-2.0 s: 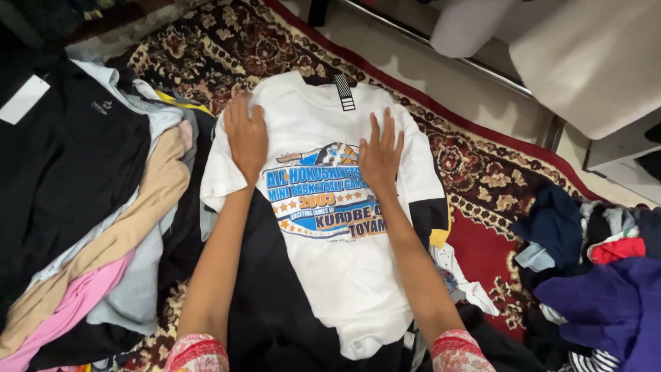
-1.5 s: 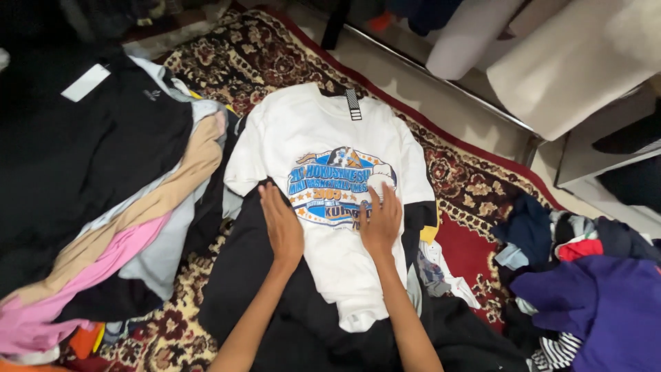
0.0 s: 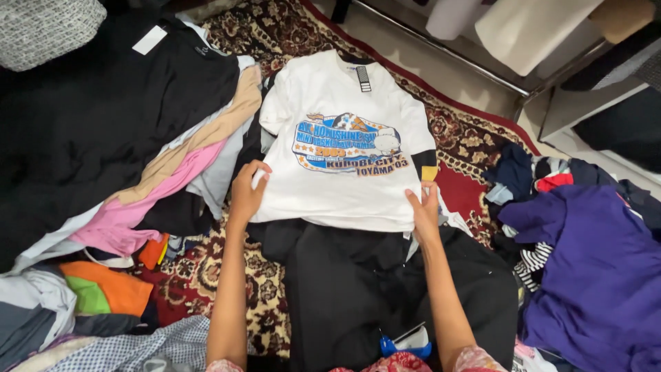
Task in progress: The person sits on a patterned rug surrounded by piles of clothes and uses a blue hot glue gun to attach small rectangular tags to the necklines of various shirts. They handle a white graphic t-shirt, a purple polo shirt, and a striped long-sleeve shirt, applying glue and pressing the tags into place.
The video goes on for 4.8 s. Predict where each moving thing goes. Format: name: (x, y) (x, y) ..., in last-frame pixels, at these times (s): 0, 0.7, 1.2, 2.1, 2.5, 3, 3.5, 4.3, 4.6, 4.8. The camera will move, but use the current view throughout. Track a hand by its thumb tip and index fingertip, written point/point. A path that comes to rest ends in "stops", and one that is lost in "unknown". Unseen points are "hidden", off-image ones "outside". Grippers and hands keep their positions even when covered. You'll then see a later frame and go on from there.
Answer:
white graphic t-shirt: (346, 147) (357, 168) (379, 188) (425, 236) stops
blue tagging gun: (403, 344) (403, 344) (403, 344) (389, 358) (403, 339) (441, 308) (452, 309) stops
thin plastic fastener spine: hidden hidden hidden hidden hidden outside (434, 358) (382, 268) stops
left hand: (267, 176)/(270, 174) (321, 219)/(317, 188) (359, 248)/(344, 218) (377, 267)/(374, 241) (390, 269)/(384, 248) (433, 325)/(427, 322) (423, 360)/(416, 357) (365, 272)/(366, 269) (362, 268)/(365, 271) (362, 267)/(367, 272)
right hand: (406, 191)/(415, 186) (357, 227)/(355, 207) (372, 265)/(367, 244) outside/(404, 346) (417, 363)/(419, 340) (451, 329)/(439, 310) (467, 323)/(452, 308) stops

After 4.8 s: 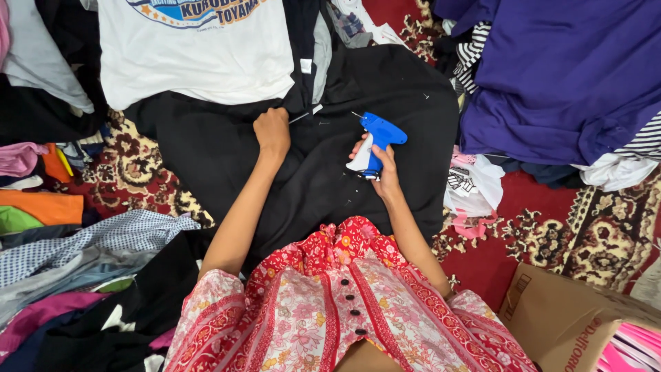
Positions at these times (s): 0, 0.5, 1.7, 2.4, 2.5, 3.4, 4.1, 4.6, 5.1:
blue tagging gun: (378, 138) (376, 139) (375, 138) (387, 135) (385, 134) (382, 134) (385, 132) (385, 133) (437, 155)
thin plastic fastener spine: (296, 119) (302, 116) (335, 120) (326, 116) (337, 149) (348, 167) (355, 192) (356, 191) (397, 159)
left hand: (273, 121)/(279, 125) (282, 119)/(288, 122) (320, 122)/(321, 123) (325, 139)/(328, 137) (330, 165)/(332, 165) (338, 169)/(339, 173) (348, 199)/(343, 202) (348, 197)/(346, 200) (392, 178)/(390, 175)
right hand: (374, 146)/(363, 135) (372, 146)/(361, 135) (372, 145)/(361, 136) (382, 140)/(372, 131) (381, 140)/(371, 131) (378, 140)/(368, 131) (380, 139)/(369, 130) (380, 140)/(370, 130) (429, 164)/(416, 149)

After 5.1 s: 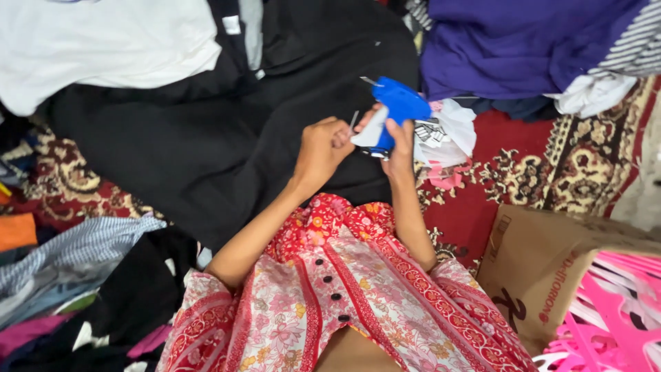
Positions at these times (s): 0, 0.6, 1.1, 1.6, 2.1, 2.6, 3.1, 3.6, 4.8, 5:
blue tagging gun: (396, 110) (473, 133) (462, 143) (488, 149) (509, 144) (464, 129) (388, 114) (317, 98) (283, 118) (283, 118)
clear strip of tag fasteners: hidden hidden hidden hidden (463, 131) (435, 122) (352, 105) (277, 109) (233, 103) (234, 103)
left hand: (352, 143)/(349, 140) (428, 131)/(422, 125) (443, 143)/(445, 144) (438, 148)/(444, 138) (462, 127)/(458, 124) (440, 128)/(430, 125) (354, 129)/(337, 99) (286, 127)/(281, 119) (253, 105)/(248, 103) (253, 104)/(249, 106)
right hand: (389, 121)/(374, 106) (456, 137)/(465, 133) (444, 151)/(468, 142) (462, 148)/(480, 149) (480, 139)/(500, 136) (437, 133)/(449, 136) (350, 123)/(369, 112) (298, 111)/(302, 104) (278, 127)/(281, 108) (278, 126)/(281, 107)

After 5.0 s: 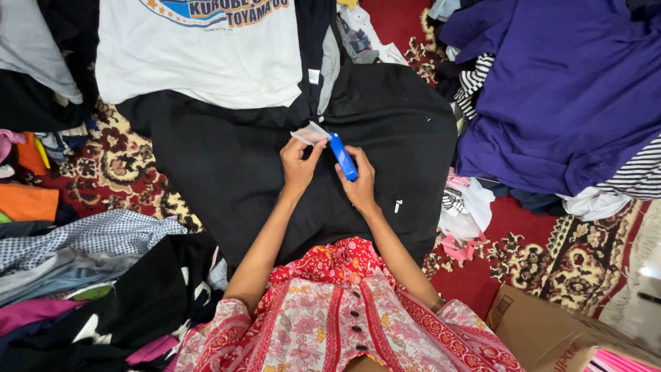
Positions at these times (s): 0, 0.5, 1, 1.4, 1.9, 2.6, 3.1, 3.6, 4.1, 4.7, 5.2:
blue tagging gun: (343, 157) (343, 158) (340, 159) (339, 159) (340, 160) (343, 162) (339, 162) (337, 164) (340, 175) (338, 192) (349, 182)
clear strip of tag fasteners: (310, 134) (312, 135) (307, 141) (305, 139) (306, 139) (309, 139) (305, 140) (300, 138) (314, 143) (304, 169) (295, 154)
left hand: (325, 139)/(321, 139) (328, 141)/(324, 141) (327, 140)/(323, 134) (325, 136)/(324, 137) (326, 135)/(325, 138) (331, 137)/(329, 139) (331, 143)/(325, 137) (326, 139)/(320, 133) (260, 136)/(277, 118) (287, 122)/(298, 120) (402, 124)/(398, 121)
right hand: (337, 163)/(344, 148) (336, 163)/(343, 148) (333, 166)/(341, 150) (332, 165)/(340, 150) (333, 165)/(339, 150) (335, 166)/(342, 152) (333, 168)/(340, 153) (331, 171)/(337, 155) (342, 187)/(349, 168) (344, 206)/(348, 180) (497, 150)/(514, 142)

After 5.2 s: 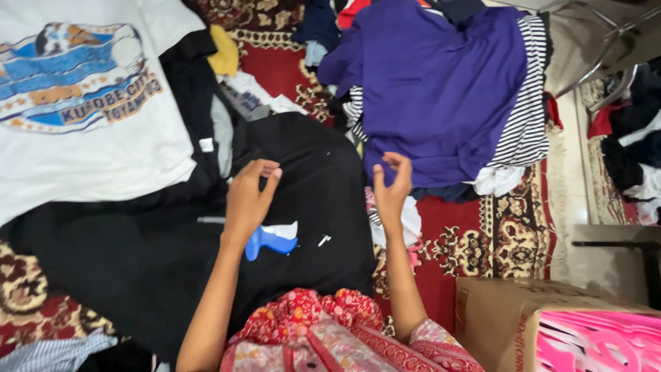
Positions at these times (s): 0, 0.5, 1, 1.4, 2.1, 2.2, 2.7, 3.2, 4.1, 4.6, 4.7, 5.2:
blue tagging gun: (271, 240) (271, 240) (271, 240) (271, 240) (271, 240) (271, 240) (271, 240) (271, 240) (271, 240) (271, 240) (271, 240) (253, 243)
clear strip of tag fasteners: (213, 220) (213, 220) (213, 220) (213, 220) (213, 220) (213, 220) (213, 220) (213, 220) (213, 220) (213, 220) (213, 220) (228, 229)
purple shirt: (434, 93) (434, 93) (434, 93) (414, 87) (384, 99) (374, 106) (323, 147) (314, 156) (196, 159) (204, 171) stops
left hand: (280, 171)/(278, 168) (359, 133)/(355, 120) (364, 119)/(350, 101) (371, 112)/(365, 107) (278, 101)/(290, 87) (261, 115)/(275, 100) (234, 175)/(248, 178) (214, 162)/(222, 164) (108, 204)/(108, 198) (132, 204)/(108, 199) (141, 205)/(110, 196) (136, 207)/(106, 195)
right hand: (378, 166)/(387, 155) (467, 126)/(479, 119) (485, 106)/(513, 96) (492, 108)/(491, 100) (431, 139)/(435, 119) (426, 143)/(422, 122) (363, 128)/(366, 137) (361, 175)/(366, 172) (299, 163)/(302, 156) (301, 163)/(321, 146) (293, 178)/(308, 157) (264, 270)/(259, 233)

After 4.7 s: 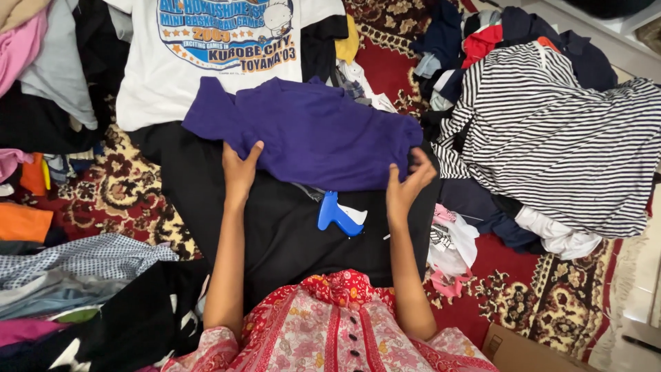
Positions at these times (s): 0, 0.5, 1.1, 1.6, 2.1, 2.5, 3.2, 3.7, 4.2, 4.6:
blue tagging gun: (339, 215) (329, 213) (345, 213) (371, 189) (362, 191) stops
clear strip of tag fasteners: (310, 192) (310, 192) (314, 196) (363, 155) (352, 162) (351, 165) (367, 161) stops
purple shirt: (310, 134) (308, 134) (310, 135) (310, 154) (314, 152) stops
left hand: (259, 143)/(237, 127) (250, 144)/(231, 125) (251, 151)/(240, 140) (257, 181)/(218, 169) (285, 121)/(267, 111) (269, 139)/(264, 135) (310, 161)/(314, 141) (316, 165)/(315, 146) (315, 162)/(310, 154) (294, 154)/(295, 149)
right hand: (391, 166)/(415, 151) (331, 241)/(337, 206) (341, 228)/(337, 206) (358, 196)/(354, 183) (349, 196)/(346, 185) (347, 196)/(344, 185) (354, 193)/(351, 182) (350, 191)/(350, 180) (344, 190)/(351, 177) (343, 189)/(349, 176)

